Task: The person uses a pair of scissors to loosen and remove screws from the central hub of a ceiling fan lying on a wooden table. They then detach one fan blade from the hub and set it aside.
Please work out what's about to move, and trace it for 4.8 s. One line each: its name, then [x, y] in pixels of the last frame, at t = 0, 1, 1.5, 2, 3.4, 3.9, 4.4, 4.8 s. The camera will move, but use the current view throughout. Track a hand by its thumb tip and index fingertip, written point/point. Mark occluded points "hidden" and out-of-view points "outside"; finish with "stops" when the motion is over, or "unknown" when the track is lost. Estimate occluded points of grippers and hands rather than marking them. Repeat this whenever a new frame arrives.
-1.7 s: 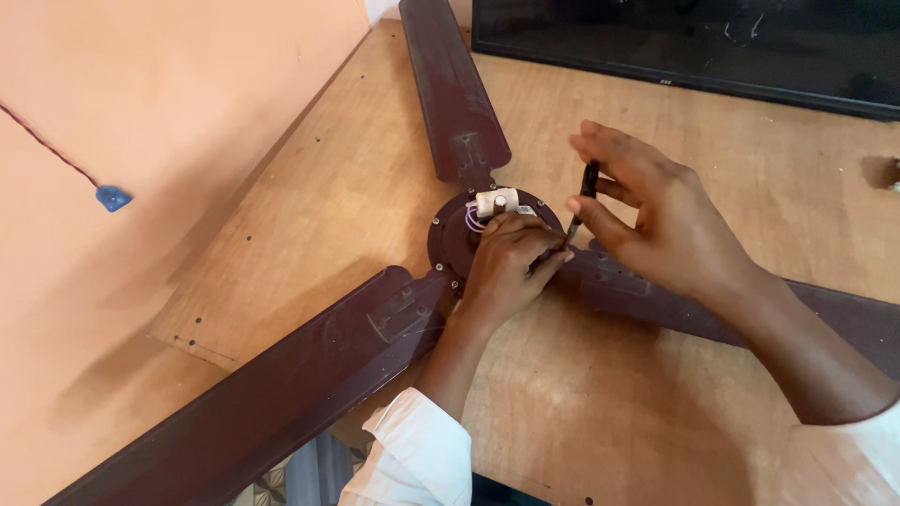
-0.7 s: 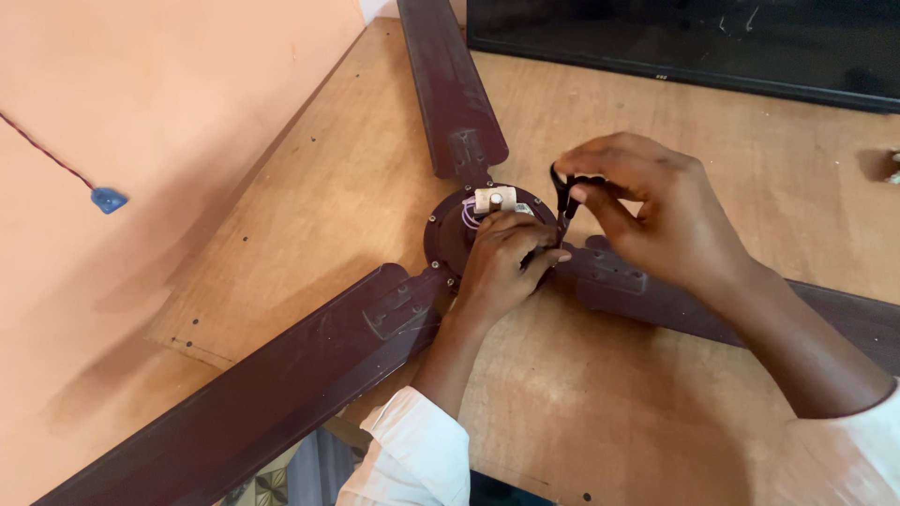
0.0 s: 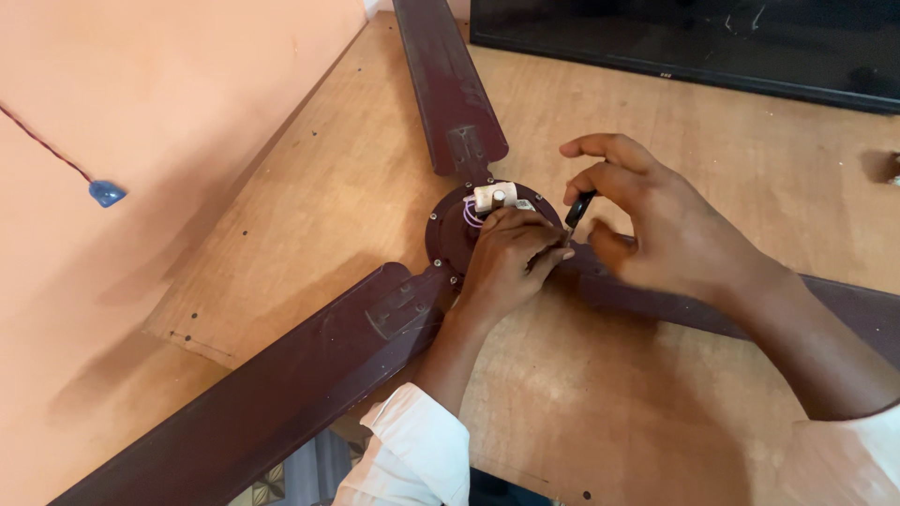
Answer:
black-handled scissors: [577, 214] [571, 206] [569, 201] [549, 201] [553, 203] [555, 208] [558, 210] [562, 196]
small dark screw: hidden hidden hidden hidden [576, 255] [619, 434] [615, 446] [615, 446]
left hand: [571, 253]/[560, 239] [569, 251]/[556, 239] [571, 252]/[552, 232] [566, 243]/[548, 241] [562, 239]/[550, 235] [566, 241]/[553, 240] [569, 241]/[555, 236] [562, 238]/[561, 219]
right hand: [600, 224]/[578, 205] [572, 209]/[561, 172] [593, 194]/[564, 168] [607, 213]/[600, 164] [582, 263]/[581, 246] [630, 446]/[621, 422] [633, 404]/[627, 361] [587, 227]/[598, 145]

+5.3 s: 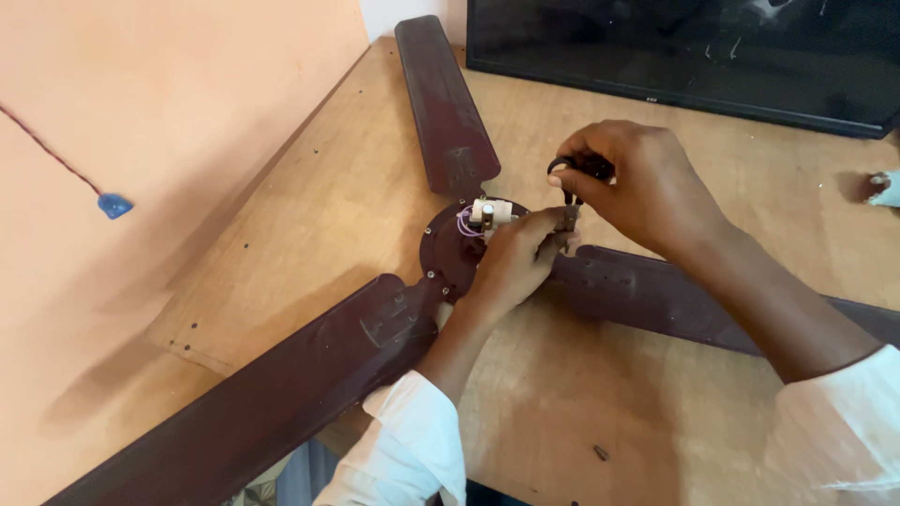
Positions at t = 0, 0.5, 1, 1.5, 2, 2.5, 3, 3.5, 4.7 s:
right hand: [561, 174]/[566, 158] [573, 180]/[580, 168] [570, 181]/[574, 159] [586, 175]/[571, 159] [556, 216]/[552, 180] [561, 180]/[565, 168] [566, 182]/[569, 167] [566, 187]/[571, 173] [565, 186]/[565, 167]

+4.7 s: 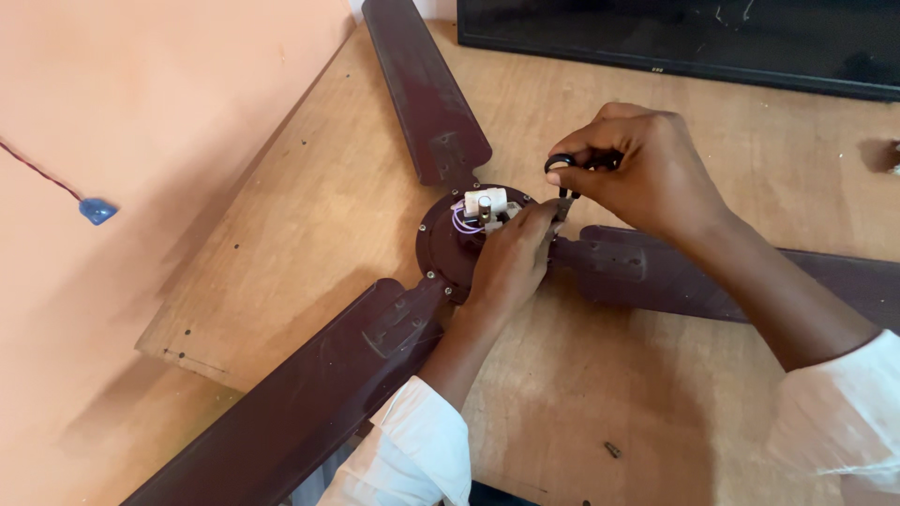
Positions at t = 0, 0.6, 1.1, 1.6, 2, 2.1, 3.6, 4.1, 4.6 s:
black-handled scissors: [568, 186] [567, 184] [568, 183] [576, 185] [585, 189] [586, 191] [575, 188] stops
right hand: [558, 174]/[556, 154] [554, 170]/[556, 155] [557, 169]/[564, 153] [564, 169]/[580, 156] [578, 177]/[594, 168] [580, 180]/[593, 170] [568, 185]/[564, 169] [566, 181]/[566, 166] [562, 180]/[561, 168]

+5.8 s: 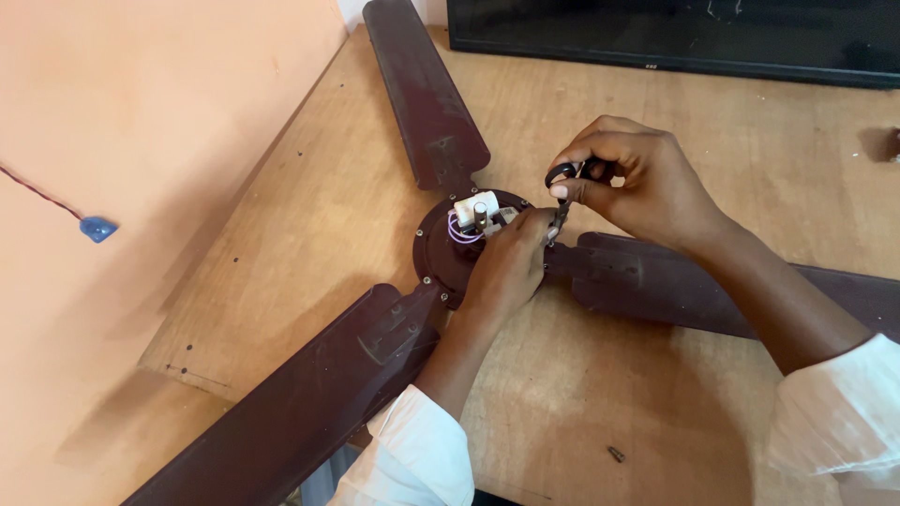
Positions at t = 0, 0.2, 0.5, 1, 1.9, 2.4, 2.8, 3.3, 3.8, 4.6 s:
black-handled scissors: [567, 193] [565, 193] [567, 196] [575, 195] [576, 189] [586, 201] [582, 206] [567, 210] [565, 202] [562, 205]
maroon fan blade: [710, 291] [710, 291] [710, 291] [710, 291] [710, 291] [710, 291] [815, 200] [729, 147] [722, 172] [722, 172]
left hand: [539, 239]/[553, 217] [540, 242]/[552, 219] [544, 241]/[555, 219] [548, 241]/[558, 221] [551, 241]/[556, 225] [544, 242]/[556, 224] [539, 236]/[558, 215] [550, 234]/[558, 214] [547, 234]/[558, 223] [566, 234]/[557, 222]
right hand: [557, 188]/[557, 177] [557, 194]/[554, 179] [560, 202]/[557, 187] [571, 209]/[565, 197] [554, 201]/[561, 193] [606, 215]/[562, 153] [644, 205]/[567, 171] [608, 203]/[572, 193] [597, 199]/[558, 189] [582, 203]/[548, 196]

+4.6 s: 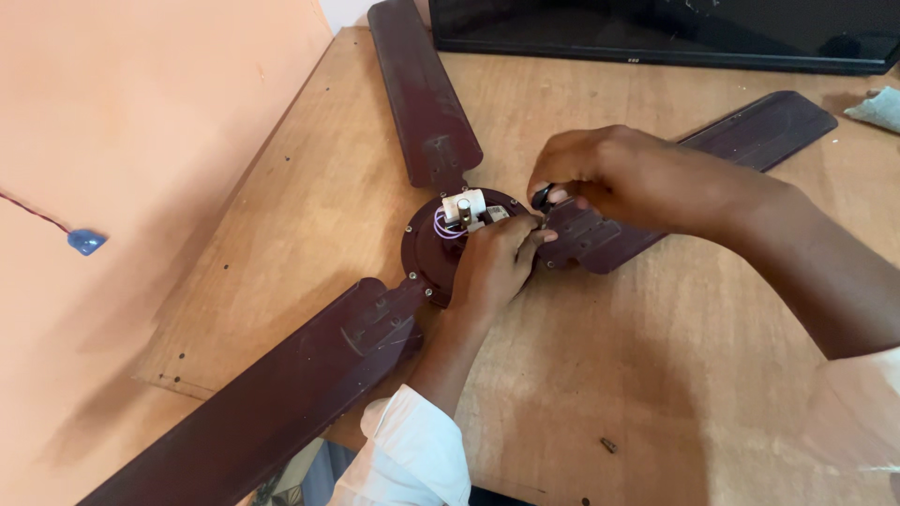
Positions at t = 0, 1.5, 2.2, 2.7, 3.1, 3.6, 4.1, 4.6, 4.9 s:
black-handled scissors: [544, 201] [554, 168] [553, 165] [554, 168] [540, 185] [540, 182] [551, 173] [543, 180] [545, 183]
left hand: [551, 231]/[543, 219] [522, 235]/[543, 211] [541, 227]/[542, 213] [540, 225]/[539, 216] [533, 230]/[539, 215] [538, 226]/[539, 214] stops
right hand: [565, 199]/[530, 192] [555, 196]/[544, 135] [546, 181]/[558, 95] [547, 182]/[560, 93] [546, 199]/[530, 160] [528, 193]/[529, 159] [535, 185]/[557, 140] [532, 184]/[546, 163] [544, 199]/[525, 175]

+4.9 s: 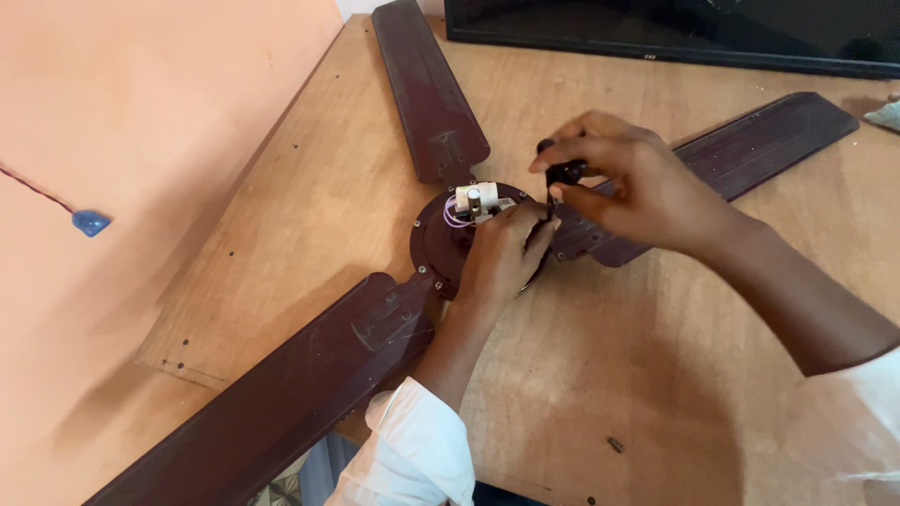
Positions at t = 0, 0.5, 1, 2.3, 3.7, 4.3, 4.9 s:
black-handled scissors: [558, 177] [559, 182] [568, 177] [560, 178] [562, 178] [553, 188] [560, 198]
right hand: [557, 194]/[538, 169] [560, 184]/[565, 159] [569, 169]/[573, 150] [556, 173]/[553, 157] [555, 173]/[554, 159] [548, 187]/[547, 173] [566, 206]/[553, 199]

